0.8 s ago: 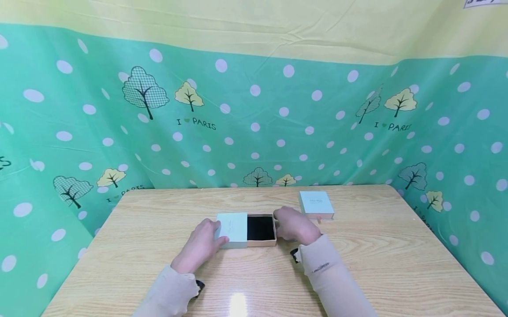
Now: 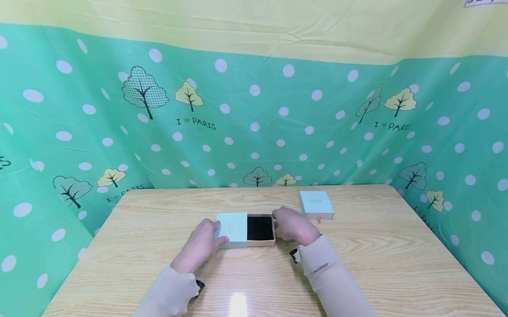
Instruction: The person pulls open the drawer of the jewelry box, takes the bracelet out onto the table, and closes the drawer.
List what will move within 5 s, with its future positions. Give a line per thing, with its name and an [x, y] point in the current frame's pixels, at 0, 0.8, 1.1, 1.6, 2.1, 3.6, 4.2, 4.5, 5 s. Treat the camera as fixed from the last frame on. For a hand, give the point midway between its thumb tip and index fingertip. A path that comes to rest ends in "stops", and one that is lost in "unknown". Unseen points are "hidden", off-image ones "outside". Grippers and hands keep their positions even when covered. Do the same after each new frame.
right hand: [273, 230] [271, 230] [271, 230] [268, 229] [267, 228] [262, 229] [260, 230] stops

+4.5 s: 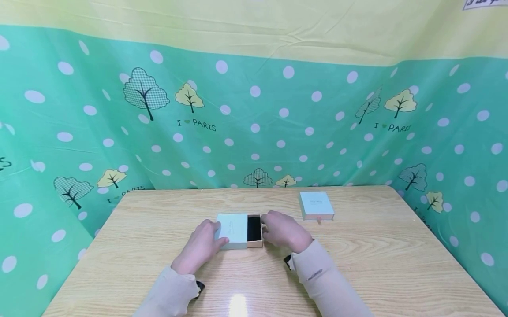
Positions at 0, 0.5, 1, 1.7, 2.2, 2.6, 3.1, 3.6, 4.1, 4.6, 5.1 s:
right hand: [260, 232] [259, 234] [257, 233] [256, 233] [254, 233] [254, 233] [254, 233] [253, 234] [251, 235] stops

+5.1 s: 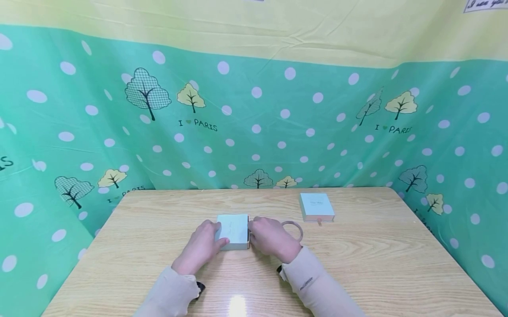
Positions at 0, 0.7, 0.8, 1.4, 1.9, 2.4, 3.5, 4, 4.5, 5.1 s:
right hand: [249, 237] [247, 238] [247, 238] [247, 238] [244, 223] [239, 227] [239, 228] [239, 228] [240, 229] [245, 230]

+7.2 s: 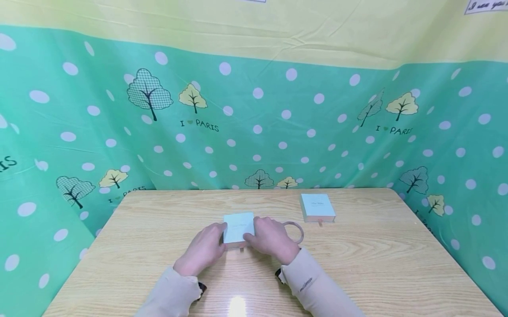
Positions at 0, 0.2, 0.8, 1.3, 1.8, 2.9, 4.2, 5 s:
left hand: [222, 236] [221, 235] [220, 234] [222, 235] [226, 239] [266, 234] [303, 228] [314, 227]
right hand: [248, 236] [248, 235] [247, 237] [247, 237] [255, 218] [290, 213] [317, 200] [317, 197]

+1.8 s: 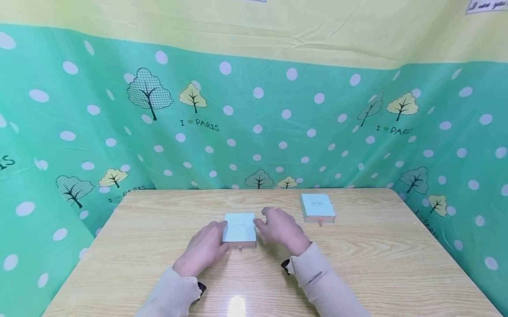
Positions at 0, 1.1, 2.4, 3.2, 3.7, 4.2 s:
left hand: [226, 239] [266, 234] [303, 228] [314, 227] stops
right hand: [255, 218] [290, 213] [317, 200] stops

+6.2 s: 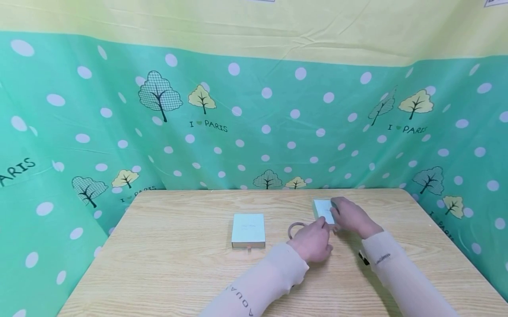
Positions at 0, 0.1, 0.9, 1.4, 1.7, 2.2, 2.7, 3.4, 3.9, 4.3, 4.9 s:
light blue jewelry box with drawer: [329, 213] [329, 214] [331, 217] [333, 220] [334, 222] [335, 225] [336, 227] [337, 231] [338, 234] [339, 236] [340, 239]
left hand: [328, 242] [328, 244] [331, 247] [333, 249] [332, 251] [334, 254] [334, 258] [336, 262] [336, 266] [337, 268] [335, 273]
right hand: [331, 204] [332, 205] [334, 209] [335, 211] [336, 213] [338, 216] [338, 218] [340, 222] [341, 225] [342, 228] [343, 231]

